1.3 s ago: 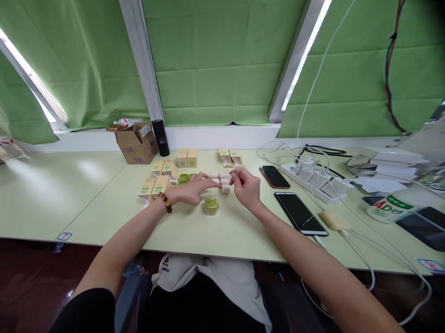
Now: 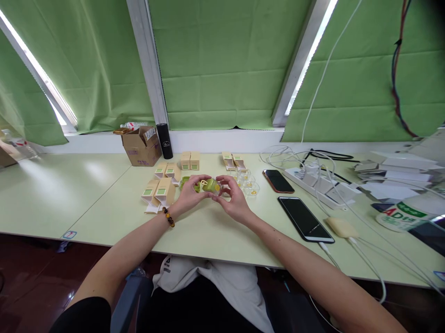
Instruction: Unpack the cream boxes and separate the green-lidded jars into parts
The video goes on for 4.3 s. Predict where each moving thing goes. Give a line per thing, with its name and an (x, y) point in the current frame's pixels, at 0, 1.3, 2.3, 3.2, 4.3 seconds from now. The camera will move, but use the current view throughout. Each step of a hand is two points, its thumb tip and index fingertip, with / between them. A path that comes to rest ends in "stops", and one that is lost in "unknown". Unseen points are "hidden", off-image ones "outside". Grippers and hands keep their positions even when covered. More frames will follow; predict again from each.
green jar lid: (211, 186) (212, 183) (217, 188) (234, 177) (217, 190)
clear outer jar: (218, 189) (219, 183) (212, 189) (217, 192) (220, 207)
left hand: (213, 193)/(211, 178) (219, 192)/(213, 177) (221, 198)/(217, 184) (220, 201)/(217, 186) (222, 195)/(222, 182)
right hand: (212, 195)/(216, 180) (221, 194)/(223, 178) (223, 186)/(223, 188) (239, 173)/(239, 177) (221, 182)/(223, 184)

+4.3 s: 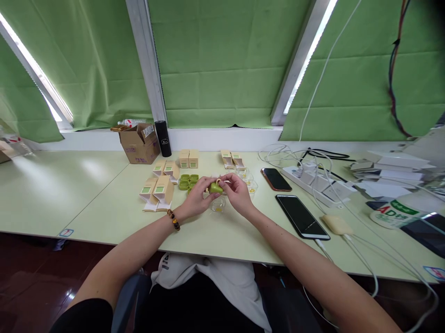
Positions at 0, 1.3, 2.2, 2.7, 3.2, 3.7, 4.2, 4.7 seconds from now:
green jar lid: (216, 188) (202, 175) (207, 180) (207, 186) stops
clear outer jar: (218, 204) (239, 189) hidden hidden hidden hidden hidden hidden
white inner cup: hidden (207, 181) (210, 183) (213, 186) stops
left hand: (221, 193)/(221, 180) (206, 175)/(206, 173) (207, 173)/(210, 187) (206, 172)/(207, 196) (216, 186)/(214, 175) (216, 186)/(217, 178) (213, 187)/(217, 179) (210, 184)/(216, 179)
right hand: (219, 180)/(222, 181) (246, 188)/(244, 192) (219, 187)/(217, 175) (217, 189)/(211, 182) (220, 187)/(213, 177) (217, 190)/(211, 179) stops

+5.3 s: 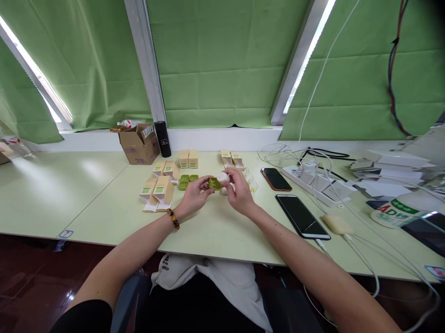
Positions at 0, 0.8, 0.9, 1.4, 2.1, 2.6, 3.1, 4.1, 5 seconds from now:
green jar lid: (215, 183) (203, 173) (203, 173) (201, 172) (202, 172) (203, 173) (209, 175) (219, 185) (216, 186)
white inner cup: (223, 179) (230, 172) (225, 177) (218, 184) (216, 190) (216, 189) (216, 189) hidden hidden
left hand: (214, 190)/(215, 178) (204, 178)/(200, 167) (205, 178)/(200, 167) (202, 177)/(199, 166) (203, 178)/(199, 167) (205, 179)/(200, 167) (208, 180)/(208, 173) (212, 187)/(213, 178) (212, 186)/(212, 187)
right hand: (224, 180)/(222, 174) (228, 175)/(227, 164) (222, 181)/(224, 165) (222, 187)/(219, 178) (221, 192)/(214, 187) (225, 187)/(219, 181) (220, 190)/(216, 178) (217, 191)/(217, 177) (215, 193)/(212, 179)

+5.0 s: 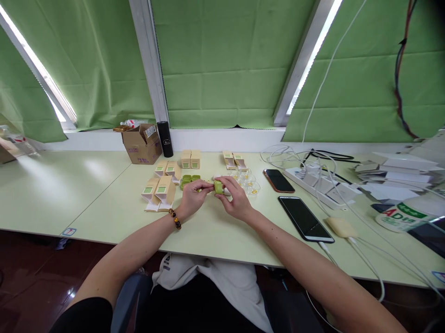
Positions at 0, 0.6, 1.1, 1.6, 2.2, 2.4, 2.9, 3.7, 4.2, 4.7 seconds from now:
green jar lid: (218, 187) (217, 185) (217, 187) (217, 187) (217, 186) (216, 185) (197, 169) (196, 167) (198, 169) (195, 164)
small yellow lid piece: hidden (217, 186) (218, 187) (218, 187) (219, 188) (219, 189) (209, 190) hidden hidden hidden
left hand: (214, 186)/(213, 188) (219, 191)/(217, 176) (218, 192)/(218, 181) (218, 192)/(219, 182) (218, 191)/(218, 179) (216, 190)/(216, 178) (199, 173)/(194, 163) (197, 168)/(195, 169) (193, 164)/(197, 172) (190, 160)/(193, 168)
right hand: (217, 193)/(214, 179) (220, 190)/(218, 176) (222, 187)/(215, 186) (222, 186)/(217, 189) (223, 187)/(219, 190) (223, 187)/(219, 190) (213, 188)/(212, 192) (215, 190)/(212, 193) (208, 201)/(204, 199) (209, 200)/(204, 199)

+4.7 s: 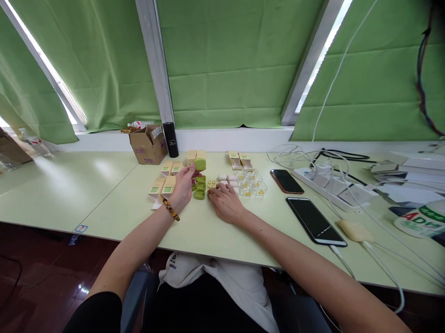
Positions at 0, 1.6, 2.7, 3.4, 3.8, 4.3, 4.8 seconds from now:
green jar lid: (200, 165) (190, 193) stops
cream box with green label: (201, 156) (201, 156) (201, 156) (206, 166) (216, 162) (231, 183) (223, 176)
left hand: (196, 161)/(199, 168) (187, 196)/(188, 200) unknown
right hand: (214, 201)/(210, 199) (214, 200)/(211, 199) (212, 208)/(217, 209) (214, 209)/(211, 207) (222, 192)/(218, 188) (215, 192)/(229, 168) (225, 187)/(233, 170)

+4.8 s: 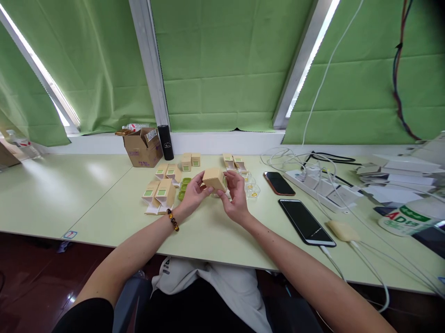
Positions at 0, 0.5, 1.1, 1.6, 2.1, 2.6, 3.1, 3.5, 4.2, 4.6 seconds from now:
cream box with green label: (213, 179) (213, 181) (213, 182) (215, 184) (217, 185) (212, 183) (211, 184) (207, 183) (201, 169) (202, 169)
green-lidded jar: hidden hidden hidden hidden hidden (213, 184) (217, 182) (220, 181) (214, 207) (213, 211)
left hand: (214, 187)/(210, 172) (211, 189)/(209, 175) (210, 189)/(214, 181) (210, 190)/(212, 178) (213, 193)/(214, 181) (209, 191)/(211, 171) (207, 191)/(217, 176) (203, 188)/(214, 172) (200, 180)/(195, 163) (197, 173)/(200, 165)
right hand: (219, 189)/(227, 173) (224, 185)/(225, 173) (220, 191)/(224, 175) (226, 187)/(228, 175) (241, 177)/(244, 167) (226, 187)/(220, 181) (218, 184)/(219, 185) (225, 179)/(226, 181) (214, 199)/(216, 201) (212, 206)/(213, 206)

